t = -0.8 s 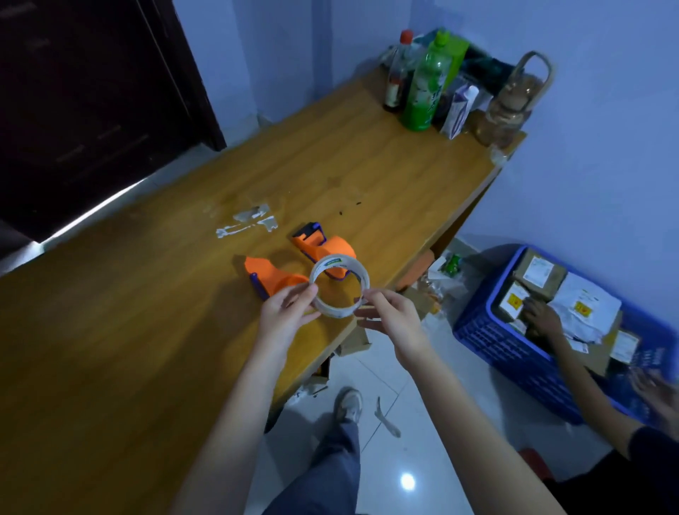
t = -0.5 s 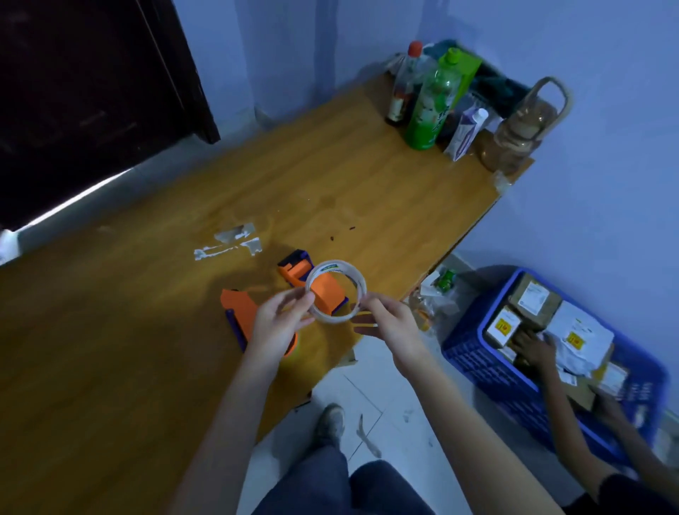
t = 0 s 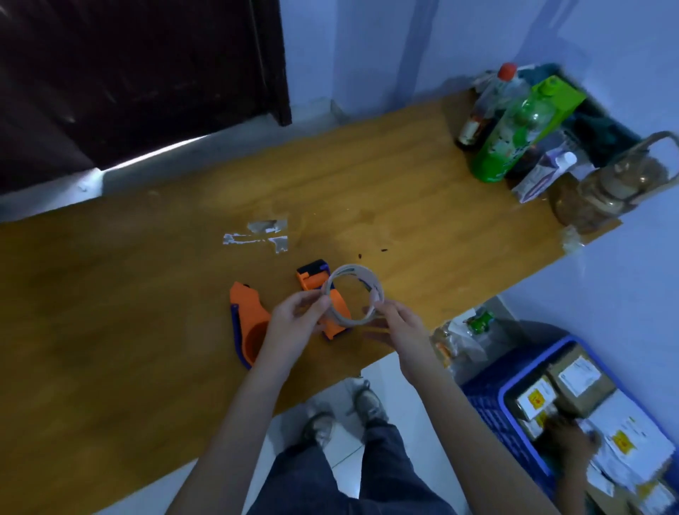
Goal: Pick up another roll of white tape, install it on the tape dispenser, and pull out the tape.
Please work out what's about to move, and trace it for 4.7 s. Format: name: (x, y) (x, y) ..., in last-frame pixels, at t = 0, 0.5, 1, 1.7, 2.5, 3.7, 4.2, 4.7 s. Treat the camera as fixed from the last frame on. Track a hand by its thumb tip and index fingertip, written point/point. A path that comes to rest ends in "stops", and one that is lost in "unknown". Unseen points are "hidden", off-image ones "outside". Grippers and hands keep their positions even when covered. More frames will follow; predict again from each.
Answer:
white tape roll: (353, 295) (380, 281) (367, 284) (350, 304) (343, 308) (354, 308) (368, 312) (375, 315)
orange and blue tape dispenser: (324, 298) (324, 298) (332, 293) (329, 293) (332, 292) (351, 297) (354, 296) (357, 298)
left hand: (325, 293)/(327, 290) (353, 285)/(320, 308) (345, 287)/(338, 309) (315, 308)/(325, 310) (328, 302)/(317, 307) (390, 326)/(353, 268) (375, 307)/(365, 311) (317, 248)/(319, 258)
right hand: (376, 301)/(364, 308) (401, 287)/(395, 296) (388, 288)/(381, 299) (367, 298)/(374, 322) (371, 287)/(383, 305) (350, 311)/(347, 312) (356, 312)/(354, 307) (366, 311)/(360, 303)

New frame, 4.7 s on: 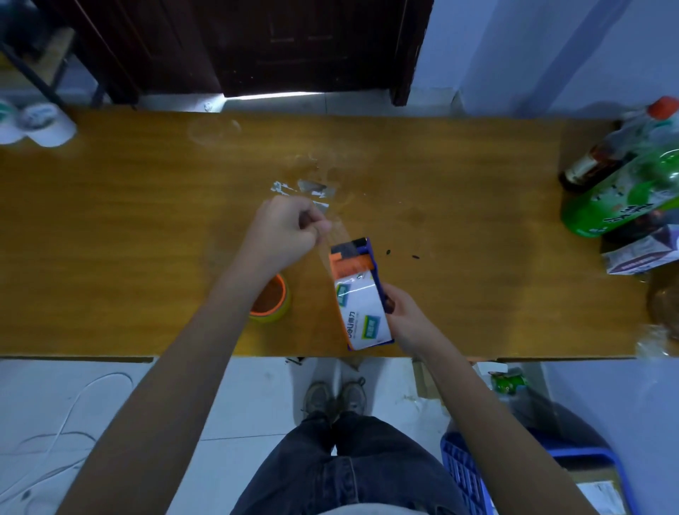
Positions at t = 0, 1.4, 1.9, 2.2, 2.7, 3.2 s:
white tape roll: (362, 311) (378, 312) (378, 307) (377, 304) (340, 291) (339, 293)
orange and blue tape dispenser: (359, 289) (351, 283) (351, 281) (351, 280) (333, 269) (333, 274)
left hand: (328, 220)/(325, 230) (333, 240)/(338, 232) unknown

